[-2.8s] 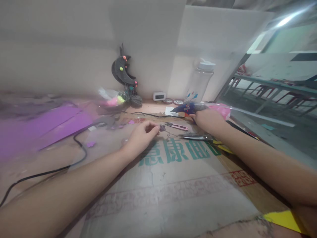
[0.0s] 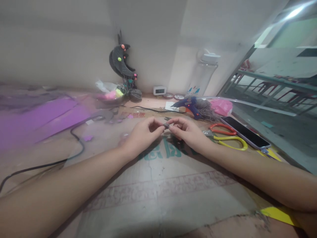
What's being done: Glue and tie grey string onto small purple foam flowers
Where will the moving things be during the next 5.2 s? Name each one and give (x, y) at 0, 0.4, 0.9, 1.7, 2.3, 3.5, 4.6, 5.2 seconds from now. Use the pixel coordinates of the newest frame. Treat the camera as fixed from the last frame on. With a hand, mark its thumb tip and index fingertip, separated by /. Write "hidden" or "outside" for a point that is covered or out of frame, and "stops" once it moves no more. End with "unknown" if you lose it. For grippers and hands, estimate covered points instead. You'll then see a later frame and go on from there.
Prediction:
small purple foam flower with grey string: (166, 126) (168, 129) (167, 129) (168, 128) (164, 121) (162, 119) (165, 124) (164, 122)
small pink thread snips: (168, 119) (168, 119) (168, 119) (168, 119) (168, 119) (176, 119) (175, 122) (175, 121)
left hand: (164, 128)/(164, 129) (167, 130)/(166, 131) (167, 127)/(165, 132) (167, 129)/(166, 132) (161, 123)/(160, 124) (158, 121)/(158, 123) (162, 125)/(162, 127) (162, 125)/(161, 127)
right hand: (168, 128)/(167, 125) (168, 127)/(169, 130) (168, 129)/(168, 131) (171, 124)/(169, 130) (182, 116)/(178, 114) (180, 121)/(177, 118) (177, 124)/(174, 121) (177, 124)/(175, 120)

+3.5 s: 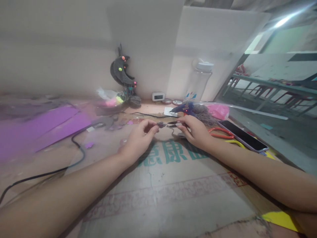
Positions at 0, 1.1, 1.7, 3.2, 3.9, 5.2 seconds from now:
small purple foam flower with grey string: (161, 125) (164, 129) (163, 128) (161, 124) (163, 128) (165, 131)
small pink thread snips: (174, 124) (173, 127) (173, 127) (171, 131) (174, 126) (173, 129)
left hand: (157, 127)/(157, 129) (161, 131)/(161, 133) (160, 130)/(160, 132) (161, 126)/(158, 129) (162, 129)/(159, 131) (165, 132)/(161, 134)
right hand: (178, 126)/(175, 123) (175, 129)/(172, 126) (175, 129)/(173, 126) (171, 135)/(171, 130) (176, 130)/(171, 122) (175, 131)/(172, 125)

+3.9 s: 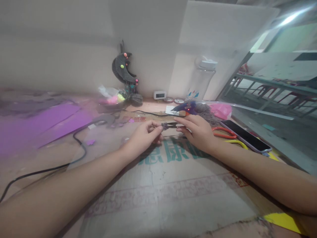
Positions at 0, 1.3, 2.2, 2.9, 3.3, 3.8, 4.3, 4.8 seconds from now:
small purple foam flower with grey string: (164, 126) (167, 129) (168, 128) (169, 133) (167, 135) (168, 133) (168, 132) (169, 131)
left hand: (164, 127)/(161, 130) (166, 130)/(162, 133) (165, 130)/(164, 132) (167, 133)/(169, 134) (165, 134)/(166, 138) (166, 131)/(167, 136) (166, 129)/(169, 134) (163, 127)/(161, 132)
right hand: (178, 128)/(173, 120) (177, 130)/(174, 124) (173, 128)/(171, 124) (170, 134)/(170, 134) (169, 136)/(169, 137) (169, 134)/(170, 136) (170, 133)/(171, 136) (171, 131)/(171, 134)

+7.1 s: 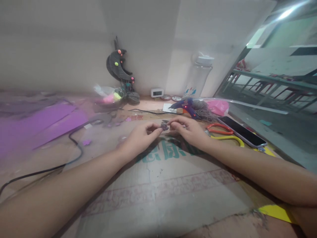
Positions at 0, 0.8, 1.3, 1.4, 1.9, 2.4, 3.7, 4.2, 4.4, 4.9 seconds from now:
small pink thread snips: (166, 122) (173, 119) (173, 124) (173, 125) (172, 126) (172, 126) (172, 126) stops
right hand: (172, 122)/(169, 124) (176, 120)/(172, 121) (172, 128)/(168, 121) (172, 128)/(169, 121) (172, 128)/(169, 123) (172, 129)/(169, 125) (172, 128)/(170, 124) stops

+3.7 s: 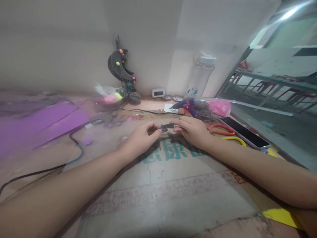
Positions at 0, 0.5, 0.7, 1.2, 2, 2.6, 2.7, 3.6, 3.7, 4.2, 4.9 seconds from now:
left hand: (161, 130)/(160, 134) (161, 131)/(160, 134) (161, 131)/(160, 134) (161, 130)/(159, 134) (162, 130)/(163, 134) (164, 132)/(165, 137) (165, 131)/(165, 140) (166, 134)/(166, 137) (166, 134)/(166, 138) (164, 130)/(161, 134) (164, 131)/(162, 136)
right hand: (174, 129)/(171, 124) (174, 128)/(170, 125) (174, 128)/(170, 125) (175, 127)/(170, 123) (175, 123)/(170, 117) (173, 132)/(169, 131) (173, 132)/(169, 133) (169, 131)/(169, 134) (170, 131)/(170, 135) (171, 128)/(168, 123) (175, 124)/(171, 126)

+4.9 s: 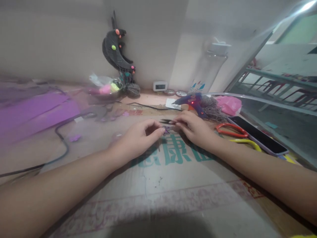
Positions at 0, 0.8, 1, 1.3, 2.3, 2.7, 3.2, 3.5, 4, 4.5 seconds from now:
small purple foam flower with grey string: (166, 131) (163, 128) (163, 128) (164, 128) (163, 127) (163, 128) (162, 126) stops
small pink thread snips: (172, 122) (175, 126) (174, 126) (174, 126) (175, 125) (174, 126) (177, 123) (176, 123) (175, 126) (179, 121)
left hand: (164, 129)/(162, 135) (161, 127)/(157, 133) (161, 127)/(157, 133) (162, 127)/(158, 134) (161, 127)/(159, 132) (162, 127)/(159, 132) (161, 126)/(158, 132) stops
right hand: (177, 122)/(173, 123) (173, 130)/(170, 123) (172, 130)/(170, 123) (172, 130)/(171, 124) (174, 128)/(170, 122) (173, 129)/(170, 123) (177, 126)/(172, 121) (176, 126)/(171, 121) (173, 129)/(170, 124) (178, 123)/(173, 118)

